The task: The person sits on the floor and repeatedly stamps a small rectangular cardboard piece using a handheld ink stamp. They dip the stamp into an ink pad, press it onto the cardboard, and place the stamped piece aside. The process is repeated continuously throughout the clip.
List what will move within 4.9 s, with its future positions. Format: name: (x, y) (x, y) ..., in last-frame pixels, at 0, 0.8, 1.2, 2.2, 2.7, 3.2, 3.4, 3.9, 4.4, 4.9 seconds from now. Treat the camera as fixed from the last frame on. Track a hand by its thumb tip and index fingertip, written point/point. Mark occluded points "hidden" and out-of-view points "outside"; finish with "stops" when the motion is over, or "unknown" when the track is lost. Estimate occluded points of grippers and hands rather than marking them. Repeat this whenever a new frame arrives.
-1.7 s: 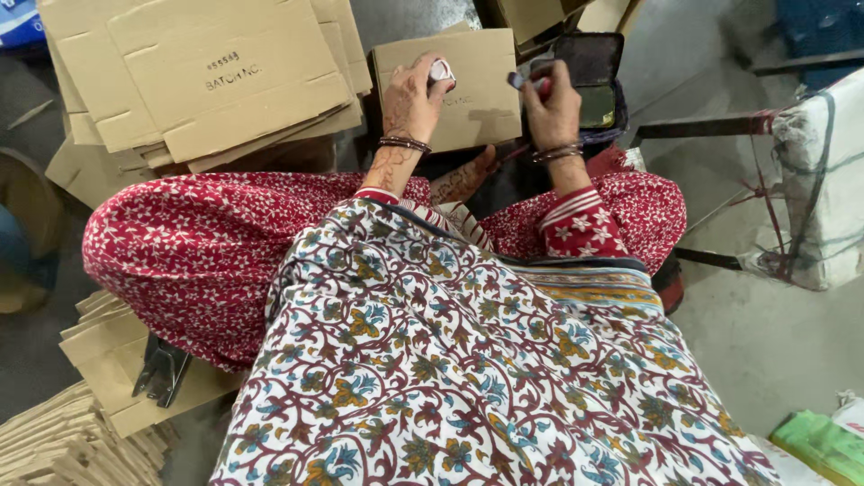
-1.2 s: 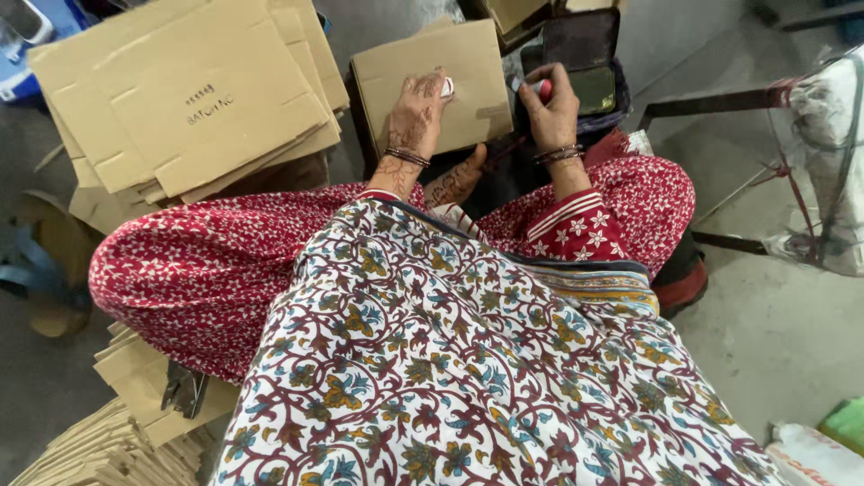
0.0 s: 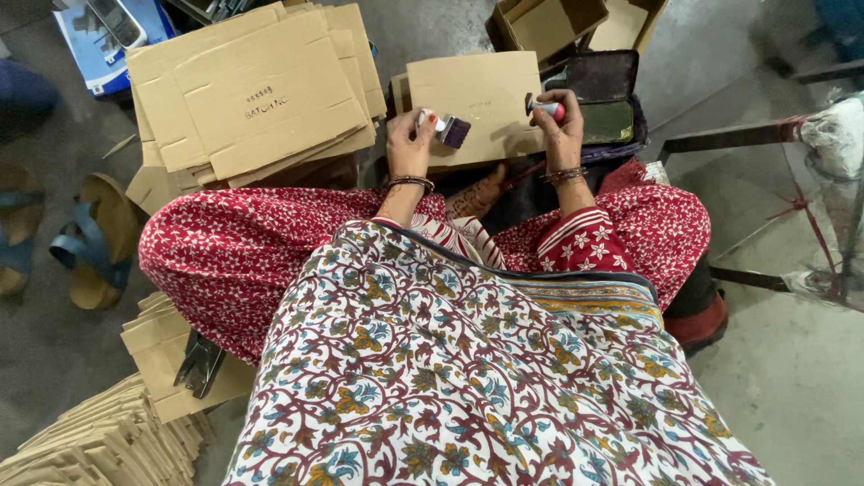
white-handled number stamp: (444, 128) (218, 117) (381, 120) (496, 130) (570, 115) (608, 125) (610, 118) (563, 73) (420, 105) (431, 112)
red-handled rubber stamp: (547, 108) (425, 42) (626, 90) (665, 115) (684, 126) (663, 132) (671, 125) (664, 116) (500, 122) (474, 140)
flat cardboard piece: (475, 108) (248, 93) stops
left hand: (435, 112)/(424, 103) (182, 107)/(173, 102) (366, 112)/(352, 96) (498, 132)/(494, 111) (577, 121)/(580, 95) (610, 119)/(631, 107) (619, 113)/(629, 102) (563, 75)/(565, 48) (421, 111)/(410, 89) (434, 123)/(422, 100)
right hand: (538, 109)/(544, 101) (418, 45)/(419, 33) (612, 88)/(620, 80) (584, 136)/(591, 124) (677, 112)/(685, 111) (658, 114)/(658, 126) (663, 118)/(670, 115) (656, 104)/(666, 102) (505, 123)/(512, 113) (484, 136)/(488, 116)

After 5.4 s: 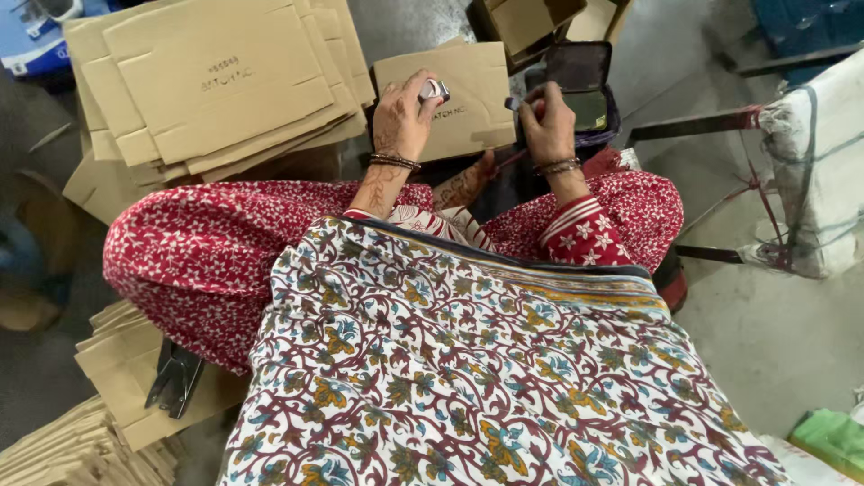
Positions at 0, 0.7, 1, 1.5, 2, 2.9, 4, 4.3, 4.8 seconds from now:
white-handled number stamp: (433, 90) (428, 73) (439, 121) (442, 125) (464, 123) (380, 98) (446, 94) (451, 105) (433, 124)
red-handled rubber stamp: (525, 105) (548, 120) (538, 90) (524, 80) (567, 70) (482, 78) (539, 115) (537, 118) (515, 101)
flat cardboard piece: (445, 103) (445, 103) (445, 98) (449, 99) (470, 85) (200, 78) stops
left hand: (440, 101)/(431, 74) (432, 69)/(417, 42) (424, 110)/(415, 102) (433, 109)/(419, 101) (455, 120)/(439, 107) (364, 98)/(342, 76) (453, 101)/(442, 76) (450, 113)/(454, 89) (415, 109)/(402, 102)
right hand: (523, 105)/(536, 99) (540, 114)/(549, 110) (528, 89)/(536, 78) (513, 81)/(521, 67) (559, 70)/(570, 59) (479, 81)/(488, 69) (534, 112)/(544, 106) (531, 115)/(539, 112) (504, 102)/(510, 92)

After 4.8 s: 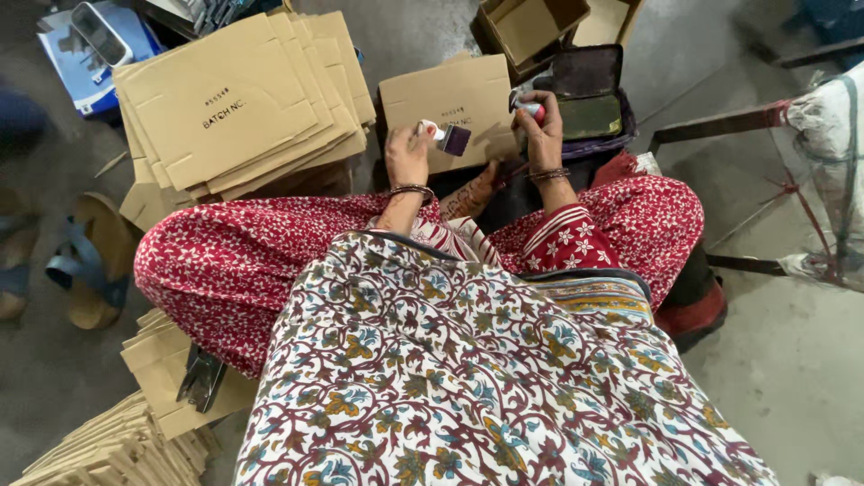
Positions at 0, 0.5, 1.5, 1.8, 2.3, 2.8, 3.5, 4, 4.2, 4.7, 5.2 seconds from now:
white-handled number stamp: (447, 136) (436, 140) (258, 130) (398, 122) (426, 125) (449, 102) (445, 90) (435, 135) (430, 133) (442, 137) (466, 124)
red-handled rubber stamp: (529, 109) (526, 108) (412, 51) (479, 110) (514, 112) (550, 114) (556, 122) (511, 109) (515, 107) (527, 109) (556, 87)
flat cardboard piece: (448, 115) (450, 115) (224, 113) stops
flat cardboard piece: hidden hidden (450, 118) (450, 118) (450, 118) (450, 118) (450, 118) (446, 112) (447, 113) (451, 113) (450, 86)
left hand: (428, 123)/(417, 116) (429, 122)/(416, 118) (241, 132)/(217, 123) (390, 123)/(368, 103) (428, 127)/(412, 113) (459, 105)/(448, 83) (445, 88)/(428, 70) (431, 118)/(421, 115) (428, 112)/(414, 108) (442, 122)/(425, 117) (466, 126)/(449, 107)
right hand: (518, 111)/(525, 100) (516, 109)/(523, 100) (404, 57)/(407, 41) (481, 114)/(487, 101) (472, 141)/(472, 119) (542, 111)/(556, 107) (542, 114)/(550, 110) (503, 109)/(508, 101) (506, 109)/(511, 100) (517, 108)/(523, 100) (553, 84)/(560, 76)

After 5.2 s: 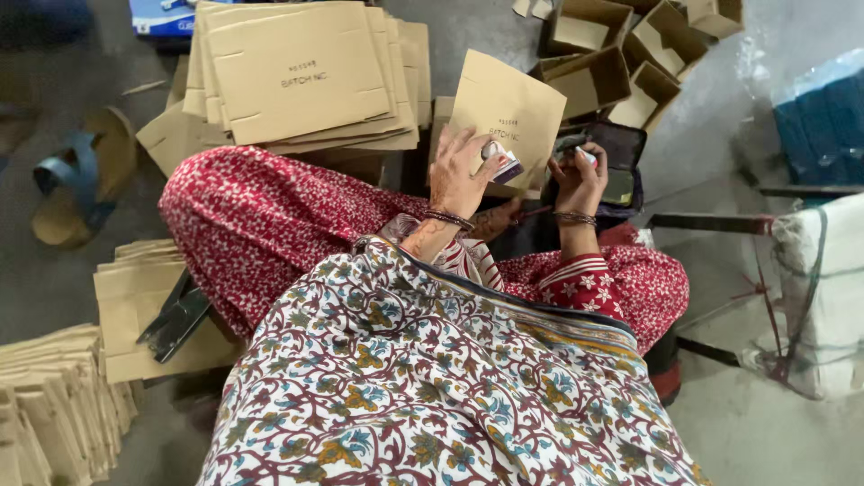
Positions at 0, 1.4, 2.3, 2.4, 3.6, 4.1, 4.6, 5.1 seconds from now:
white-handled number stamp: (499, 161) (466, 150) (492, 150) (487, 137) (505, 159) (294, 95) (458, 147) (468, 141)
red-handled rubber stamp: (581, 154) hidden (571, 183) (567, 181) (579, 164) (463, 74) (489, 161) (516, 169)
flat cardboard piece: (504, 121) (297, 83) (297, 83) (297, 83) (297, 83) hidden hidden hidden
flat cardboard piece: (443, 113) (443, 113) (443, 113) (443, 113) (527, 127) (303, 75) stops
left hand: (499, 162)/(488, 141) (469, 156)/(459, 141) (494, 147)/(498, 132) (490, 136)/(487, 122) (499, 157)/(487, 139) (281, 87)/(254, 77) (454, 146)/(443, 126) (475, 142)/(465, 125)
right hand: (579, 151)/(586, 146) (495, 179)/(498, 156) (563, 177)/(572, 175) (560, 169)/(568, 165) (573, 158)/(580, 153) (456, 75)/(459, 64) (492, 163)/(497, 154) (488, 162)/(494, 144)

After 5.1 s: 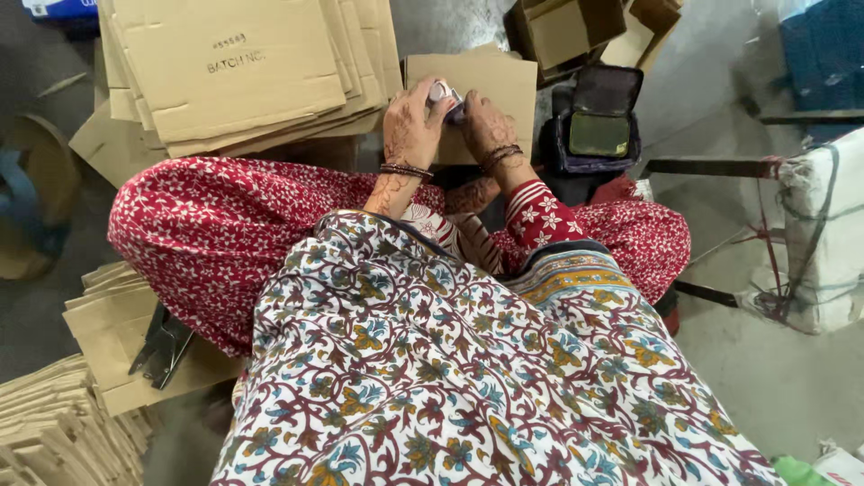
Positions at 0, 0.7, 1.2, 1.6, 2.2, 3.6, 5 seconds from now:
white-handled number stamp: (445, 99) (468, 110) (448, 123) (440, 126) (471, 109) (442, 136) (458, 110)
red-handled rubber stamp: (500, 121) (540, 129) (533, 116) (532, 115) (583, 107) (459, 128) (547, 119)
flat cardboard piece: (471, 108) (471, 108) (492, 113) (486, 112) (512, 91) (264, 65) (264, 65)
left hand: (453, 99)/(439, 80) (467, 110)/(472, 82) (440, 100)/(431, 97) (440, 102)/(428, 96) (464, 100)/(452, 81) (447, 140)/(435, 124) (445, 95)/(434, 87)
right hand: (469, 115)/(473, 94) (534, 129)/(543, 126) (524, 113)/(529, 106) (521, 111)/(528, 104) (584, 103)/(591, 96) (469, 136)/(475, 117) (538, 116)/(545, 106)

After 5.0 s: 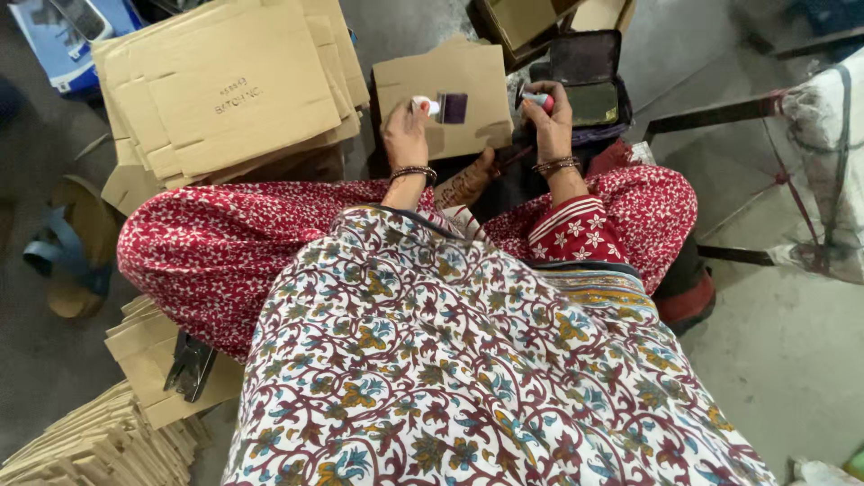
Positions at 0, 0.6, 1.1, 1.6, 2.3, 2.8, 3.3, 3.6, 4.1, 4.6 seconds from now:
white-handled number stamp: (441, 108) (422, 119) (447, 107) (341, 93) (426, 118) (424, 129) (448, 96) (458, 102) (447, 78) (433, 119)
red-handled rubber stamp: (536, 100) (517, 98) (549, 86) (485, 37) (477, 107) (519, 109) (564, 111) (555, 118) (544, 106) (522, 96)
flat cardboard piece: (444, 103) (444, 102) (471, 86) (350, 56) (235, 93) stops
left hand: (425, 96)/(414, 90) (417, 92)/(402, 91) (438, 95)/(421, 84) (326, 98)/(307, 84) (415, 119)/(403, 105) (424, 130)/(410, 114) (455, 99)/(449, 73) (461, 98)/(468, 71) (433, 79)/(415, 79) (429, 97)/(411, 94)
right hand: (526, 99)/(531, 88) (507, 98)/(511, 87) (542, 81)/(548, 72) (480, 39)/(487, 22) (470, 112)/(477, 98) (467, 137)/(465, 114) (557, 109)/(570, 102) (548, 116)/(559, 111) (531, 104)/(538, 94) (511, 98)/(517, 84)

